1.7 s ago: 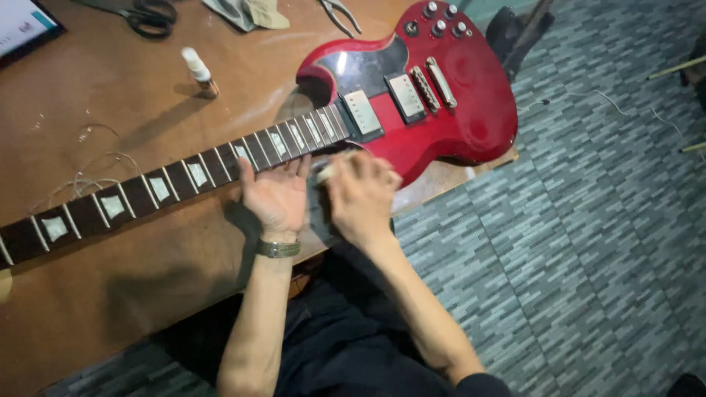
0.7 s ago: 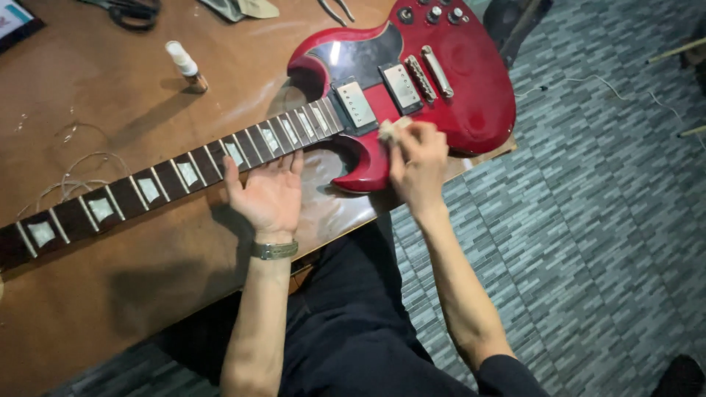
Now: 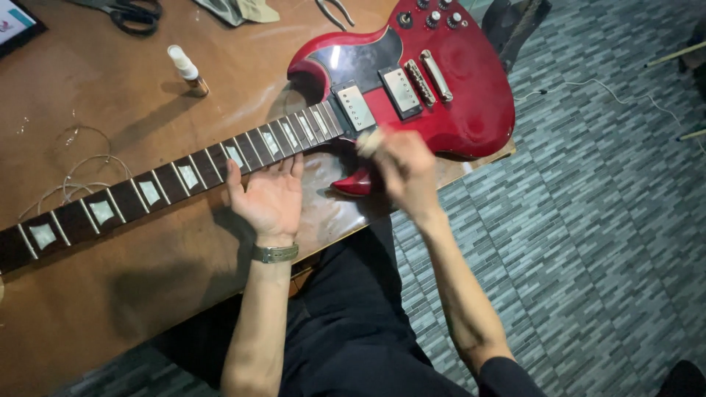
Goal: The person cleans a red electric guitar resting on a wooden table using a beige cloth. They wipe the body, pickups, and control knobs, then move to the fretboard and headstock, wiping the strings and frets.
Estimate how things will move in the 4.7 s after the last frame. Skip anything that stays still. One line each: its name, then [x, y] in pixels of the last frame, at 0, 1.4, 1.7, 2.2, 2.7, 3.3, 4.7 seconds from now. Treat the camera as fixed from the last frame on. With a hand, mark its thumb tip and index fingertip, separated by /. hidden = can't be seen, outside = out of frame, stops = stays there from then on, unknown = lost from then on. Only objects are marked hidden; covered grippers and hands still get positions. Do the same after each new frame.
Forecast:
beige cloth: [370, 142] [381, 120] [368, 98] [363, 90] [367, 93] [480, 113] [467, 138]
right hand: [376, 150]/[373, 144] [390, 140]/[392, 123] [376, 110]/[370, 101] [373, 103]/[369, 92] [379, 109]/[378, 97] [488, 125]/[487, 120] [470, 159]/[475, 142]

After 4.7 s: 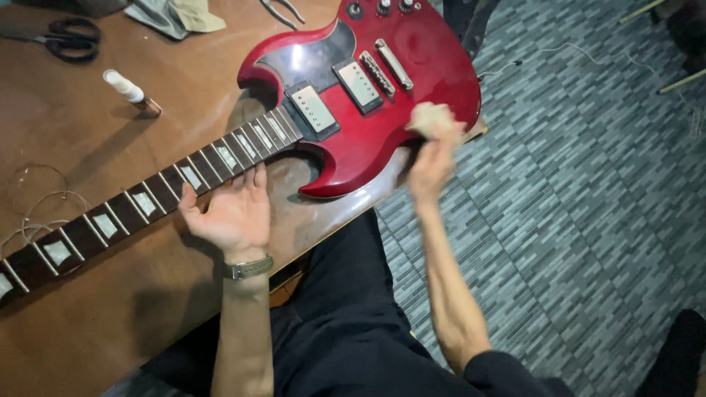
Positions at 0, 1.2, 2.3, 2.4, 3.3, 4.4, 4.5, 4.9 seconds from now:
beige cloth: [431, 120] [359, 210] [365, 172] [352, 180] [316, 160] [308, 187] [333, 174] [462, 57]
left hand: [187, 188]/[220, 160] [367, 223]/[350, 204] [369, 134]/[362, 126] [359, 123]/[356, 121] [160, 184]/[172, 179] [141, 186]/[174, 176] [143, 186]/[173, 176] [155, 195]/[175, 172]
right hand: [438, 141]/[440, 123] [371, 214]/[364, 177] [380, 136]/[380, 123] [359, 151]/[358, 128] [318, 178]/[311, 148] [307, 217]/[287, 182] [347, 198]/[322, 162] [448, 63]/[461, 38]

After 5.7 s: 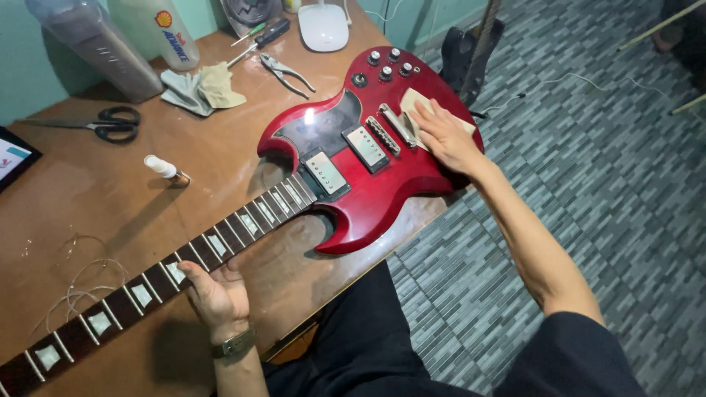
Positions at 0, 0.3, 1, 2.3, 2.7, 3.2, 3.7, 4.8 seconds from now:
beige cloth: [422, 112] [404, 97] [395, 99] [420, 83] [390, 95] [394, 93] [429, 101] [451, 126]
left hand: [179, 271]/[207, 252] [184, 268]/[208, 248] [179, 273]/[209, 244] [182, 269]/[196, 240] [179, 270]/[193, 243] [186, 269]/[224, 257] [184, 269]/[210, 249] [181, 273]/[196, 245]
right hand: [420, 132]/[409, 112] [406, 110]/[399, 92] [398, 110]/[390, 96] [415, 94]/[410, 81] [394, 110]/[381, 100] [395, 104]/[385, 95] [421, 100]/[416, 84] [453, 113]/[452, 109]

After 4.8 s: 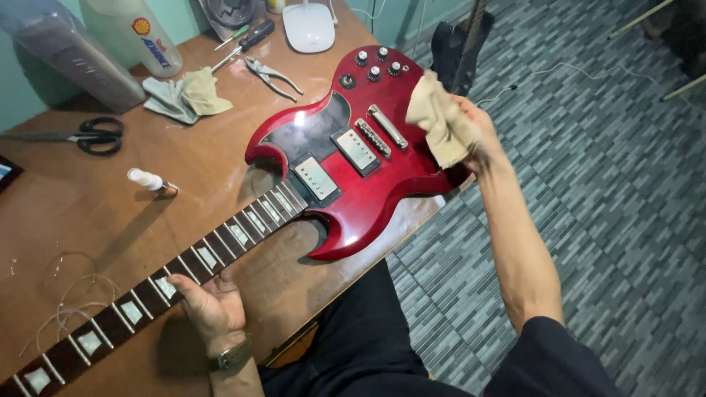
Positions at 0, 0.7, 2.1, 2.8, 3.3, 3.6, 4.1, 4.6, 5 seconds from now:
beige cloth: [440, 119] [421, 117] [464, 137] [371, 99] [393, 124] [390, 121] [379, 112] [378, 114] [312, 178]
red electric guitar: [335, 165] [336, 164] [336, 162] [338, 164] [349, 180] [348, 179] [340, 171] stops
left hand: [169, 285]/[185, 253] [168, 284]/[184, 250] [170, 282]/[187, 252] [172, 279]/[194, 255] [175, 290]/[197, 264] [174, 289]/[190, 262] [169, 286]/[194, 258] [297, 229]/[259, 195] [261, 263]/[205, 222]
right hand: [442, 106]/[441, 102] [421, 142]/[406, 121] [466, 140]/[473, 122] [388, 125]/[366, 110] [433, 166]/[391, 139] [421, 156]/[386, 138] [411, 147]/[376, 128] [402, 144]/[375, 131] [339, 215]/[321, 176]

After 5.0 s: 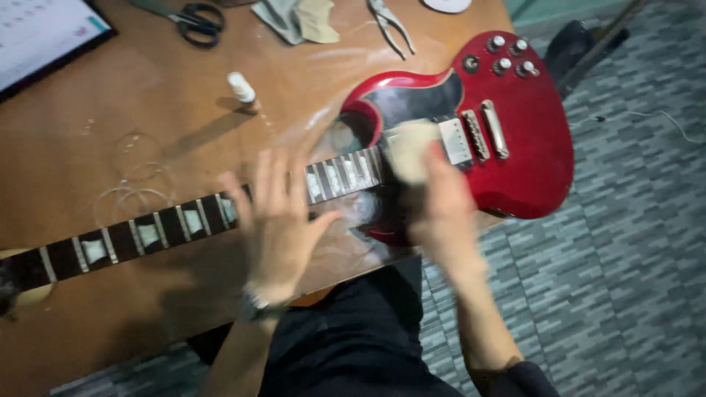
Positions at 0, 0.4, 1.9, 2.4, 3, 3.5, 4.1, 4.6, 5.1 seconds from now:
beige cloth: [410, 151] [329, 155] [351, 139] [328, 158] [365, 115] [434, 64] [417, 62] [373, 59] [371, 106]
left hand: [332, 217]/[298, 159] [268, 224]/[239, 180] [267, 214]/[283, 193] [259, 193]/[289, 165] [278, 197]/[288, 170] [279, 202]/[292, 174] [282, 201]/[296, 173] [276, 203]/[292, 176] [272, 202]/[283, 171]
right hand: [421, 197]/[424, 153] [318, 203]/[318, 162] [342, 177]/[349, 139] [299, 216]/[308, 167] [351, 150]/[361, 122] [459, 83]/[445, 80] [413, 80]/[410, 87] [393, 80]/[368, 80] [394, 136]/[377, 142]

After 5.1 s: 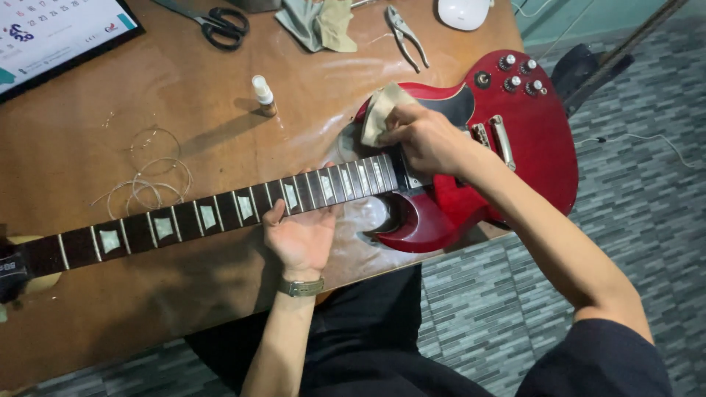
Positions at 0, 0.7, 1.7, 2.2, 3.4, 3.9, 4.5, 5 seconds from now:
beige cloth: [383, 111] [420, 73] [417, 88] [452, 90] [413, 91] [415, 142] [443, 177] [420, 130]
left hand: [283, 199]/[294, 170] [282, 201]/[299, 172] [287, 198]/[301, 171] [290, 200]/[300, 173] [288, 197]/[300, 171] [289, 199]/[300, 173] [398, 171]/[383, 142] [396, 164]/[386, 149]
right hand: [404, 142]/[386, 147] [439, 95]/[416, 95] [415, 110]/[430, 99] [461, 109]/[461, 100] [420, 110]/[416, 106] [418, 165]/[416, 157] [452, 170]/[450, 163] [413, 150]/[414, 149]

